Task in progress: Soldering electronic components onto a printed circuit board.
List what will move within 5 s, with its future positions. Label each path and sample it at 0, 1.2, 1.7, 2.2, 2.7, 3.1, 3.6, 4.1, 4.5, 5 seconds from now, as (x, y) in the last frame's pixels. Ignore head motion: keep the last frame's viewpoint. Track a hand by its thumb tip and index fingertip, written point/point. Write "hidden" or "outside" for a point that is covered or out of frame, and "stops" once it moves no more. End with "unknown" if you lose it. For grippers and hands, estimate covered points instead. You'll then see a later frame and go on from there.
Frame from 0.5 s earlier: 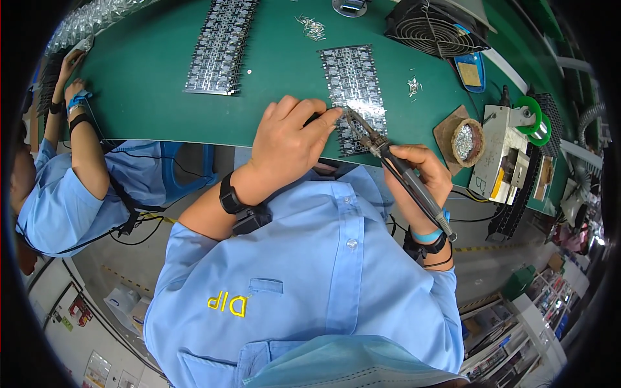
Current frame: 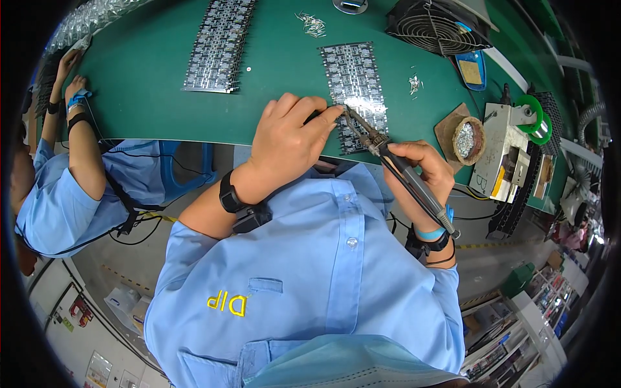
soldering iron with solder feed tube: (402, 170) (401, 152) (403, 165) (397, 177) (398, 172) (400, 172) (464, 208) (412, 181) (396, 162) (398, 161)
printed circuit board panel: (355, 96) (356, 98) (355, 109) stops
left hand: (328, 126)/(339, 110) (305, 72)/(324, 44) (308, 86)/(325, 56) (323, 123)/(336, 111) (325, 124)/(337, 112) (322, 125)/(338, 111) (324, 124)/(338, 112) (319, 117)/(336, 100) stops
right hand: (389, 162)/(394, 148) (391, 138)/(404, 127) (392, 157)/(405, 145) (381, 170)/(392, 157) (381, 165)/(391, 152) (384, 166)/(394, 150) (456, 193)/(470, 191) (402, 171)/(416, 161) (380, 154)/(390, 143) (382, 153)/(391, 140)

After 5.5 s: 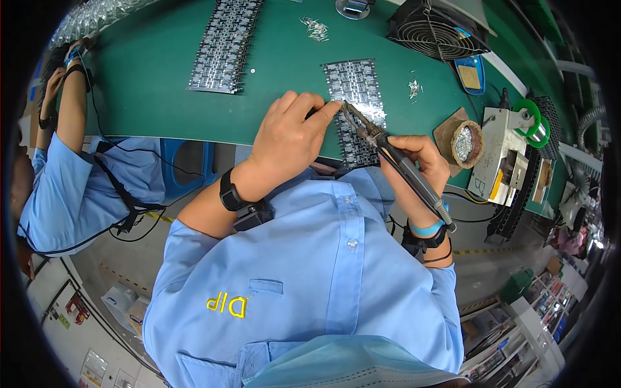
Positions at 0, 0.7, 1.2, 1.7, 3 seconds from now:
soldering iron with solder feed tube: (400, 163) (465, 210) (413, 174) (397, 155) (448, 200)
right hand: (382, 154)/(392, 142) (456, 198)/(471, 195) (401, 165)/(414, 154) (379, 148)/(388, 134) (442, 192)/(458, 191)

